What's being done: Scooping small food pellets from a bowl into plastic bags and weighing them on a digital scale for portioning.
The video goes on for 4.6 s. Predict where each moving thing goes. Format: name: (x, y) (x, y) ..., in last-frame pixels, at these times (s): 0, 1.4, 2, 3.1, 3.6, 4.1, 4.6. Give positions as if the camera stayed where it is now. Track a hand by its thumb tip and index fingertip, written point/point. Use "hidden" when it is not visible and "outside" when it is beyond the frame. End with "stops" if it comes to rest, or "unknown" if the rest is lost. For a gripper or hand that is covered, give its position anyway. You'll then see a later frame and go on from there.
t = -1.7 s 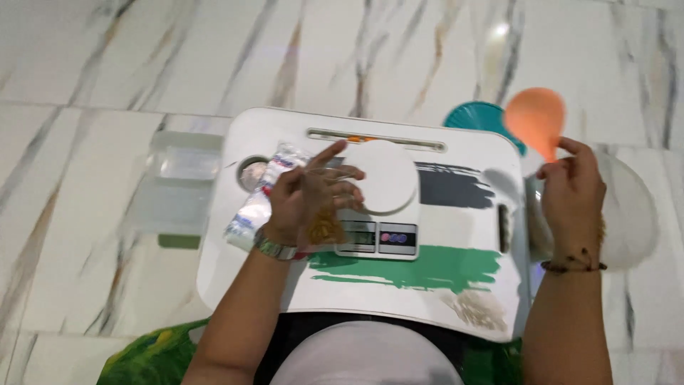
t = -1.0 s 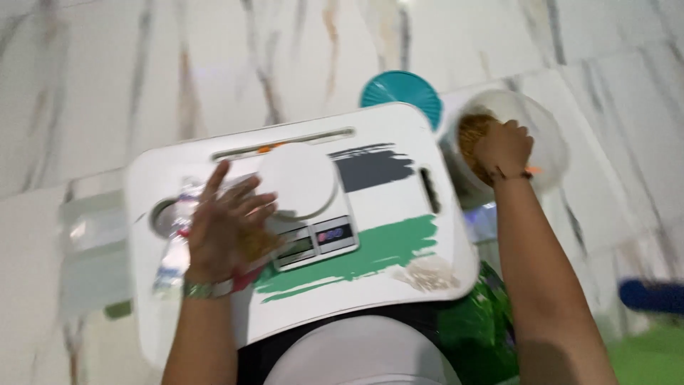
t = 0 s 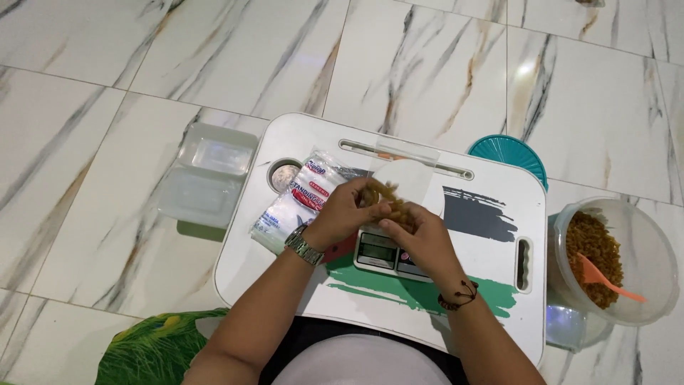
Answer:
small clear plastic pouch: (391, 196) (395, 204) (408, 194) (413, 192) (413, 192) (418, 196) (402, 198)
left hand: (388, 207)/(383, 194) (385, 191)/(383, 176) (365, 175)/(363, 174) (345, 159)/(350, 163) (346, 158)/(351, 164) (356, 166)/(358, 165) (389, 199)/(387, 178)
right hand: (382, 226)/(389, 213) (415, 209)/(422, 201) (436, 200)/(438, 193) (480, 190)/(462, 190) (466, 190)/(455, 190) (450, 203)/(457, 196) (417, 214)/(433, 184)

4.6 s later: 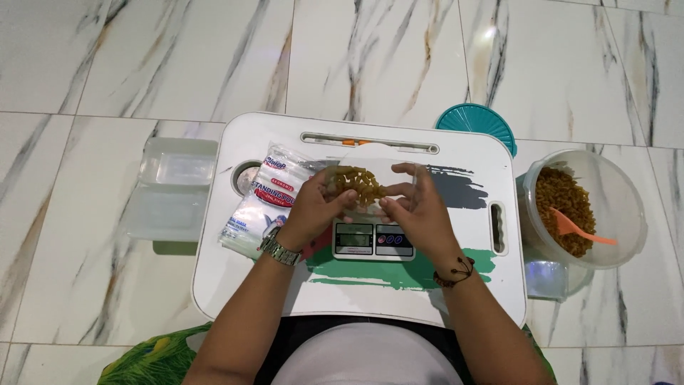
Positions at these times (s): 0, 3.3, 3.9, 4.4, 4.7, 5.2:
small clear plastic pouch: hidden hidden hidden hidden (357, 185) (378, 167)
printed pack of plastic pouches: (265, 201) (306, 165) (327, 181) (342, 196) (340, 195) (295, 177)
left hand: (355, 190)/(352, 169) (323, 201)/(288, 177) (325, 213)/(317, 168) (326, 228)/(341, 185) (325, 229)/(337, 183) (298, 213)/(281, 163)
right hand: (386, 202)/(397, 169) (656, 192)/(642, 182) (377, 171)/(365, 164) (354, 204)/(364, 190) (358, 195)/(363, 187) (416, 147)/(417, 147)

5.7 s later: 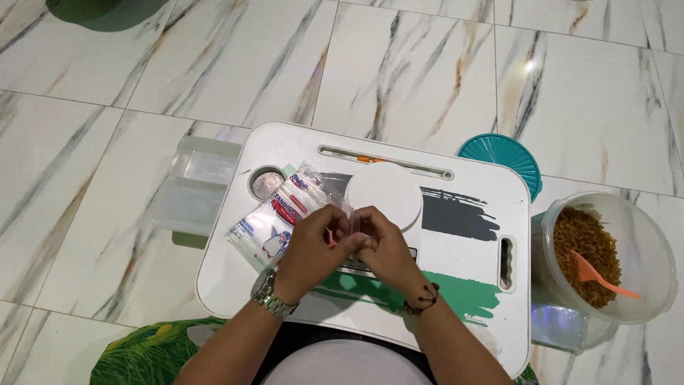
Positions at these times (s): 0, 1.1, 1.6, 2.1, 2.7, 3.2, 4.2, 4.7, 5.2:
left hand: (364, 238)/(347, 229) (357, 222)/(353, 226) (355, 219)/(353, 224) (350, 217)/(352, 226) (350, 219)/(345, 231) (351, 217)/(343, 229) (376, 259)/(363, 190) (363, 252)/(366, 198) (345, 226)/(348, 197)
right hand: (357, 248)/(351, 227) (358, 229)/(355, 225) (361, 223)/(356, 227) (356, 221)/(352, 231) (361, 218)/(362, 240) (362, 217)/(366, 240) (372, 222)/(359, 225) (365, 234)/(361, 220) (368, 246)/(368, 219)

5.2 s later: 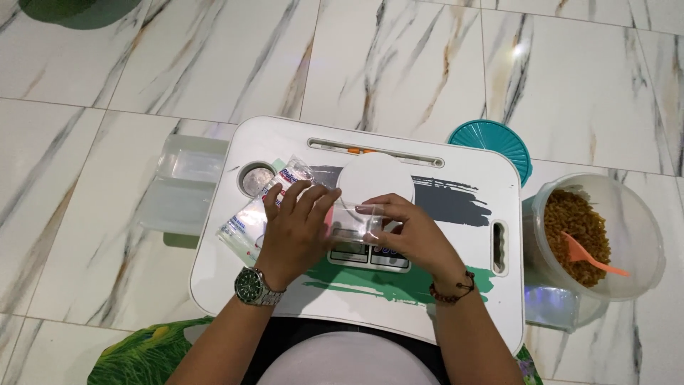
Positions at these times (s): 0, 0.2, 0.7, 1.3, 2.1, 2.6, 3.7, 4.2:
orange plastic scoop: (584, 255) (584, 255) (584, 255) (582, 247) (590, 227) (588, 228) (404, 165) (316, 161)
small clear plastic pouch: (351, 222) (359, 230) (369, 229) (301, 202) (301, 193) (306, 195) (298, 214) (307, 218)
left hand: (337, 218)/(339, 188) (370, 250)/(364, 202) (378, 247)/(384, 204) (275, 206)/(318, 166) (269, 180)/(320, 150) (272, 179)/(328, 154) (283, 173)/(329, 158) (288, 172)/(338, 172)
right hand: (361, 237)/(360, 210) (360, 246)/(362, 219) (371, 241)/(373, 216) (573, 236)/(595, 261) (602, 251)/(588, 260) (601, 254)/(583, 256) (455, 181)/(450, 176) (373, 161)/(373, 161)

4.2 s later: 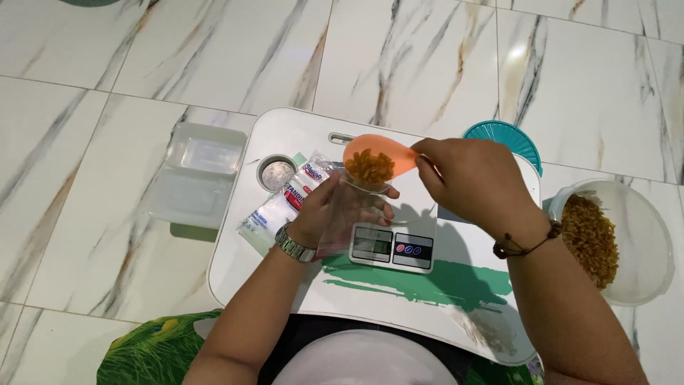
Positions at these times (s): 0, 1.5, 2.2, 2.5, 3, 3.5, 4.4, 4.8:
orange plastic scoop: (385, 158) (609, 262) stops
small clear plastic pouch: (351, 214) (342, 209) (390, 195) (385, 188) (387, 191) (392, 204) (398, 191) (401, 195)
left hand: (334, 167)/(383, 169) (331, 169)/(352, 167) (385, 204)/(383, 201) (381, 195)/(378, 200) (380, 198)/(381, 199) (383, 207)/(382, 217) (370, 183)/(370, 206) (375, 192)/(375, 211)
right hand: (427, 160)/(423, 159) (598, 212)/(601, 202) (397, 194)/(399, 186) (382, 216)/(388, 216) (392, 210)/(393, 198) (424, 187)/(424, 173) (429, 196)/(427, 187) (425, 198)/(429, 194)

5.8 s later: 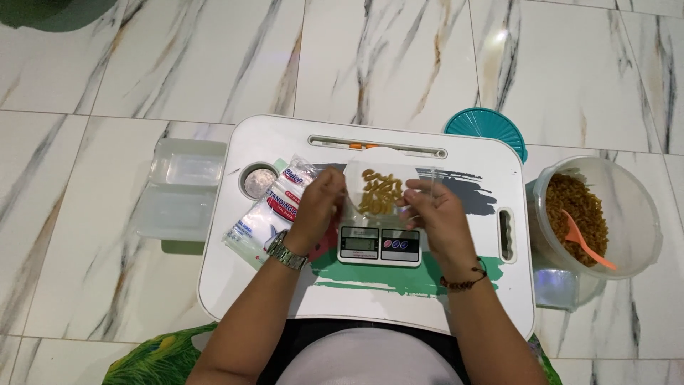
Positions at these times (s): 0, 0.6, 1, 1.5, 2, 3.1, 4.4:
orange plastic scoop: (579, 237) (579, 237) (579, 237) (579, 237) (579, 237) (571, 222) (587, 195)
small clear plastic pouch: (387, 192) (392, 188) (392, 188) (393, 192) (368, 209) (329, 206) (321, 199)
left hand: (341, 178)/(346, 191) (291, 162)/(311, 176) (288, 159)/(311, 175) (306, 166)/(326, 182) (391, 254)/(367, 172) (290, 178)/(348, 161) (291, 176)/(346, 156)
right hand: (408, 191)/(408, 184) (472, 169)/(461, 169) (468, 171)/(453, 169) (423, 193)/(424, 192) (374, 217)/(375, 211) (564, 211)/(579, 240) (596, 220)/(584, 211)

